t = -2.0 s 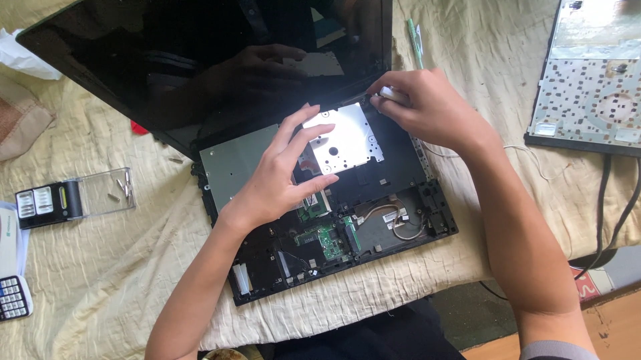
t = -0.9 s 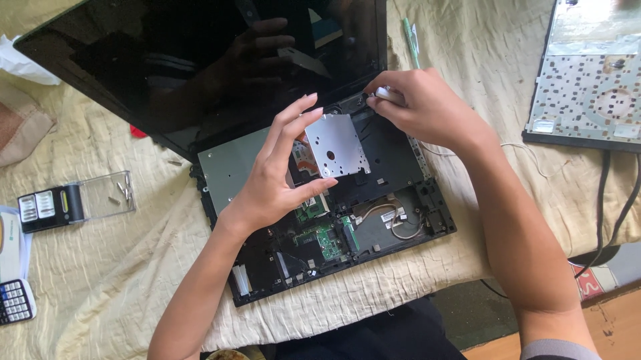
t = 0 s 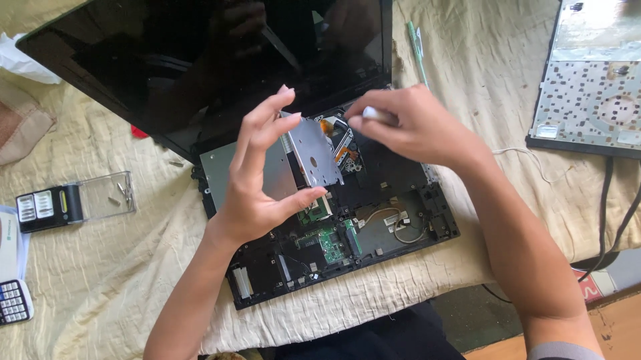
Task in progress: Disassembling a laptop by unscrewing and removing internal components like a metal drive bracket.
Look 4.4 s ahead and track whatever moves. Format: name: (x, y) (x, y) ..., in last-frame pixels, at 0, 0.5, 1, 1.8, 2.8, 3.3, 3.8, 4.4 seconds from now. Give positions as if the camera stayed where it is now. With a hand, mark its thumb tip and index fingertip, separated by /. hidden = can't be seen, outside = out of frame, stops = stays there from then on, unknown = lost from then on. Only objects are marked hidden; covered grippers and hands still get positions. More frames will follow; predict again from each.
perforated silver metal drive cover plate: (314, 153) (300, 212) (299, 125) (303, 142) (349, 150) (353, 149) (353, 152) (324, 148)
white precision screwdriver: (377, 115) (344, 181) (369, 117) (358, 131) (417, 68) (415, 69) (415, 70) (405, 73)
left hand: (329, 192)/(302, 121) (330, 279)/(277, 231) (298, 184)/(247, 105) (316, 174)/(305, 88) (339, 167)/(373, 79) (345, 170)/(366, 72) (346, 167)/(372, 78) (323, 176)/(333, 94)
right hand: (360, 124)/(354, 120) (328, 197)/(330, 214) (343, 133)/(348, 145) (335, 144)/(345, 160) (397, 73)/(392, 83) (396, 76)/(392, 83) (398, 77)/(392, 86) (386, 78)/(383, 90)

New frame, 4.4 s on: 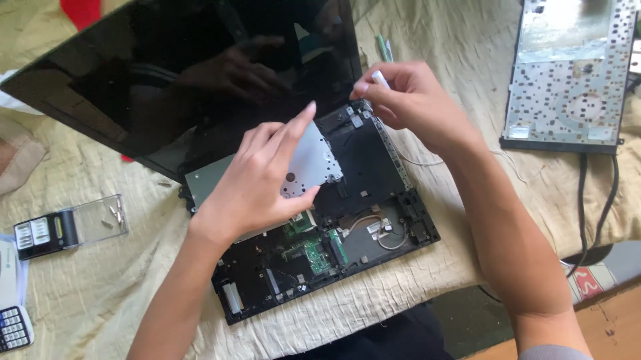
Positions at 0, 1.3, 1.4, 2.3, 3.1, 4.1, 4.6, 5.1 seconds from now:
white precision screwdriver: (381, 81) (367, 113) (366, 112) (357, 112) stops
left hand: (309, 187)/(309, 107) (319, 189)/(309, 153) (320, 189)/(311, 153) (323, 190)/(322, 157) (322, 193)/(323, 162) (319, 192)/(321, 166) (320, 193)/(322, 168) (317, 192)/(322, 176)
right hand: (362, 88)/(361, 99) (350, 120)/(352, 132) (350, 120)/(352, 132) (342, 120)/(342, 131) stops

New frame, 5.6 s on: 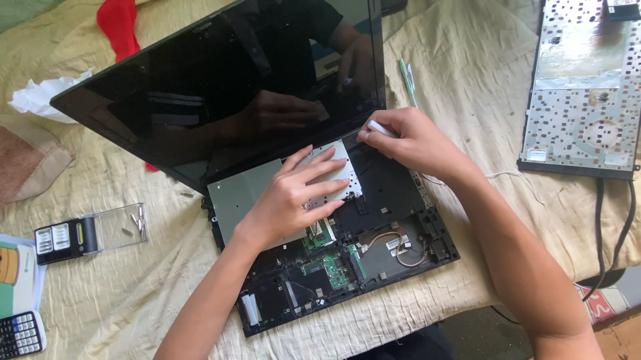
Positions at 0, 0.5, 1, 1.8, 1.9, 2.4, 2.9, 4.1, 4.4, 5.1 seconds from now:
white precision screwdriver: (380, 128) (378, 128) (378, 127) (379, 127) (379, 127) (378, 127) (380, 128) (371, 143) (371, 145) (374, 151)
left hand: (343, 201)/(347, 187) (342, 200)/(349, 185) (342, 200)/(350, 180) (343, 199)/(349, 184) (342, 197)/(348, 184) (343, 198)/(349, 185) (342, 200)/(348, 187) (344, 195)/(340, 179) (338, 192)/(335, 177) (326, 193)/(333, 178)
right hand: (369, 136)/(366, 147) (369, 136)/(367, 146) (368, 135)/(365, 144) (369, 135)/(369, 147) (370, 135)/(369, 146) (370, 135)/(369, 145) (369, 136)/(369, 147) (355, 157)/(352, 134) (357, 159)/(352, 137) (360, 159)/(370, 153)

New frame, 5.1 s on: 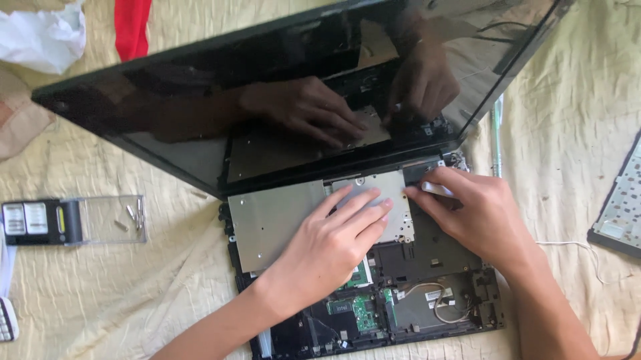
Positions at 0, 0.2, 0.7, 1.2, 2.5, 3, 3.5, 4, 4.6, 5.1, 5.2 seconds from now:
white precision screwdriver: (435, 189) (513, 143) (473, 158) (464, 155) (459, 156) (457, 158) (460, 156) (459, 155) (458, 155) (463, 151) (461, 151)
right hand: (414, 193)/(429, 190) (498, 136)/(492, 149) (478, 141)/(469, 154) (473, 136)/(462, 151) (473, 137)/(455, 151) (467, 139)/(452, 153) (469, 137)/(455, 150) (468, 136)/(455, 147) (467, 136)/(453, 149) (474, 132)/(459, 145) (473, 134)/(458, 145)

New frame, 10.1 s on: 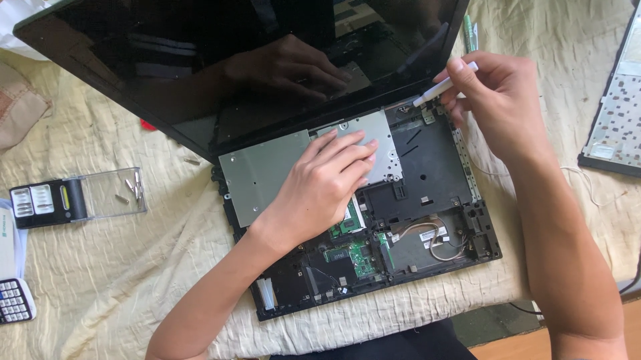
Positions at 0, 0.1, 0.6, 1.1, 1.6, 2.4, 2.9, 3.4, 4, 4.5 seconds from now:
white precision screwdriver: (444, 85) (443, 85) (444, 88) (444, 86) (443, 86) (442, 87) (444, 87) (435, 105) (423, 132) (405, 149)
right hand: (452, 63)/(441, 81) (450, 64)/(440, 80) (453, 65)/(440, 85) (453, 61)/(442, 81) (451, 64)/(441, 83) (448, 64)/(438, 84) (451, 61)/(439, 85) (441, 91)/(432, 97) (418, 109)/(426, 121) (399, 138)/(407, 142)

